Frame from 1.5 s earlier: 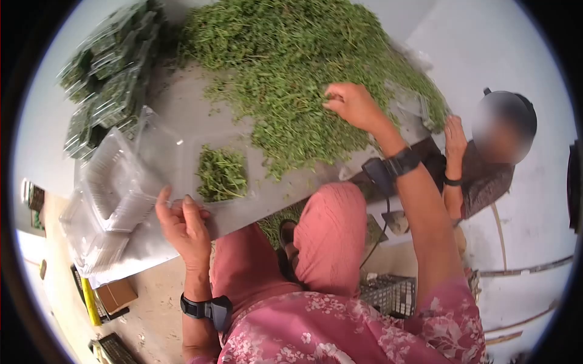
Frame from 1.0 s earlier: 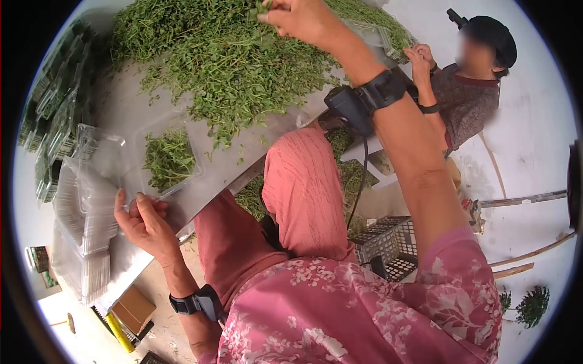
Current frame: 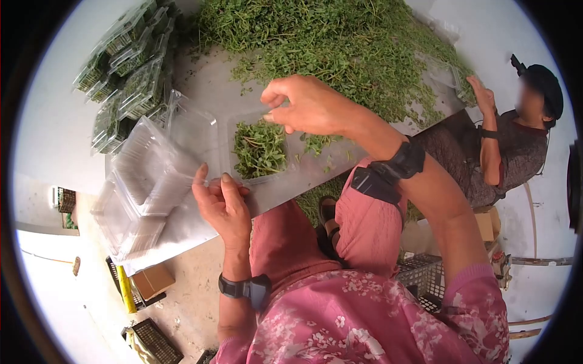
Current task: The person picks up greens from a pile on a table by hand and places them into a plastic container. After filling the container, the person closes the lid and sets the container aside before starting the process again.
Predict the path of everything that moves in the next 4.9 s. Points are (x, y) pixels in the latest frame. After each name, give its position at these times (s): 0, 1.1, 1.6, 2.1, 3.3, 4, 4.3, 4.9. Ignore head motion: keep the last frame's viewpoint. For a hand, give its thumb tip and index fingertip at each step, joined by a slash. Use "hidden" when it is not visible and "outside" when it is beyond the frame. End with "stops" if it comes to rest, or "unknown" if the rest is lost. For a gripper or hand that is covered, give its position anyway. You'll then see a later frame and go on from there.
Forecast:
small bunch of greens: hidden hidden hidden hidden (346, 69) (330, 64) (336, 62) (259, 103)
right hand: (268, 117)/(268, 104) (405, 210)/(392, 208) (398, 223)/(378, 233) (409, 213)/(397, 203) (351, 77)/(344, 51) (349, 56)/(344, 52) (343, 55)/(338, 51) (266, 102)/(259, 90)

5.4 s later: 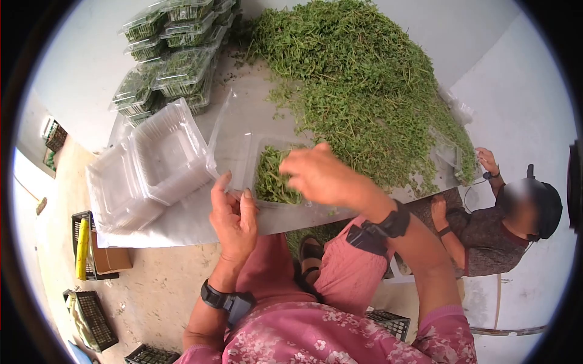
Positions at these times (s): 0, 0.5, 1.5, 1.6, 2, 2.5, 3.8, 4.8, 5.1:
small bunch of greens: hidden hidden hidden hidden hidden hidden (317, 151) (275, 180) hidden
right hand: (292, 183)/(291, 177) (298, 180)/(290, 177) (310, 155)/(309, 155) (314, 168)/(312, 170) (296, 175)/(298, 178) (356, 147)/(373, 134) (320, 154)/(317, 138) (283, 191)/(280, 192) (341, 122)/(343, 124)

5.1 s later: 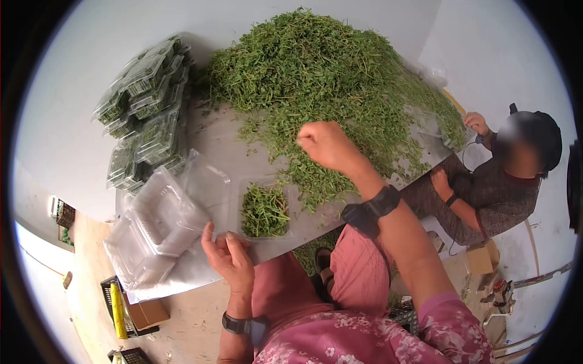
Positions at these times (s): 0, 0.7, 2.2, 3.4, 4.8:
small bunch of greens: hidden (318, 129) (250, 202) (259, 200) hidden
left hand: (229, 235)/(211, 223) (230, 234)/(213, 223) (226, 255)/(210, 245) (292, 249)/(266, 218) (291, 244)/(274, 216)
right hand: (299, 142)/(303, 142) (322, 125)/(324, 126) (266, 204)/(259, 203) (274, 207)/(276, 213) (285, 175)/(276, 166)

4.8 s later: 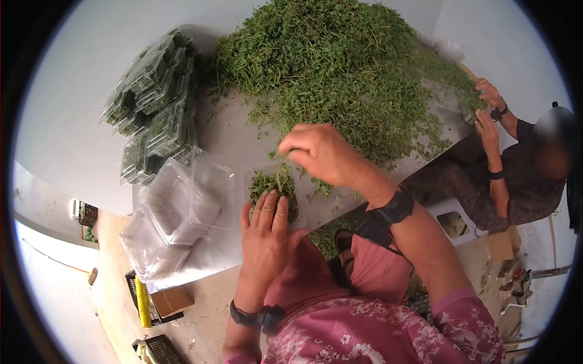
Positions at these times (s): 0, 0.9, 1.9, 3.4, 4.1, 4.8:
small bunch of greens: hidden hidden (324, 109) (290, 149) hidden hidden
left hand: (302, 228)/(283, 200) (320, 229)/(288, 195) unknown
right hand: (291, 156)/(282, 148) (339, 135)/(340, 127) (323, 110)/(320, 102) (292, 143)/(292, 137) (353, 141)/(354, 135) (358, 120)/(361, 118)

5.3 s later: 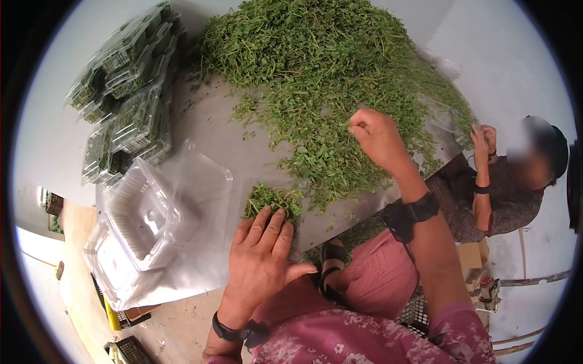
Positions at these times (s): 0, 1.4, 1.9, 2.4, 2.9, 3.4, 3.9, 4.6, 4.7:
handful of leafy greens: hidden (281, 112) (327, 154) (327, 176) hidden hidden hidden hidden hidden
small bunch of greens: hidden hidden hidden hidden (330, 166) (282, 207) (295, 186) (275, 210) (275, 212)
left hand: (316, 266)/(285, 225) (315, 264)/(286, 225) (315, 264)/(287, 226) (316, 266)/(287, 232) (315, 266)/(289, 234) (303, 294)/(258, 260) (317, 256)/(288, 220) (273, 233)/(275, 222) (268, 232)/(270, 224)
right hand: (351, 127)/(355, 127) (286, 127)/(280, 103) (345, 155)/(328, 138) (351, 186)/(350, 169) (349, 168)/(353, 166) (292, 196)/(288, 190) (311, 177)/(309, 172) (291, 205)/(276, 206) (288, 207)/(276, 207)

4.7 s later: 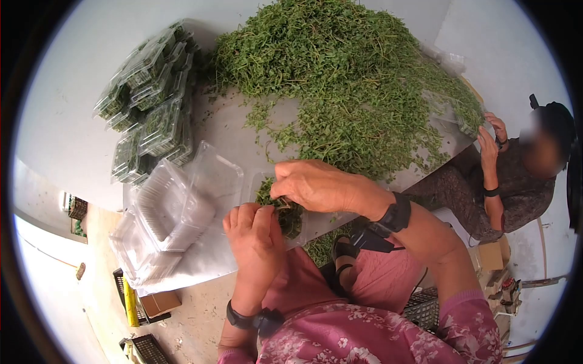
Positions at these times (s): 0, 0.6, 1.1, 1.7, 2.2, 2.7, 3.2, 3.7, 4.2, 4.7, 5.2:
long-stemmed bunch of greens: hidden hidden hidden hidden hidden hidden (328, 156) (341, 133) (294, 167) (292, 195) (292, 195)
left hand: (271, 218)/(272, 209) (261, 226)/(259, 224) (298, 224)/(278, 207) (294, 226)/(276, 209) (268, 225)/(256, 205) (314, 232)/(280, 200) (317, 237)/(282, 204) (317, 238)/(281, 202) (253, 240)/(224, 212) (299, 219)/(280, 191) (318, 231)/(287, 196)
right hand: (289, 196)/(279, 197) (309, 128)/(307, 124) (297, 180)/(291, 177) (300, 174)/(299, 172) (276, 176)/(276, 175) (326, 127)/(325, 123) (334, 154)/(332, 148) (351, 127)/(352, 118) (304, 153)/(297, 145) (320, 154)/(312, 149) (337, 166)/(327, 147)

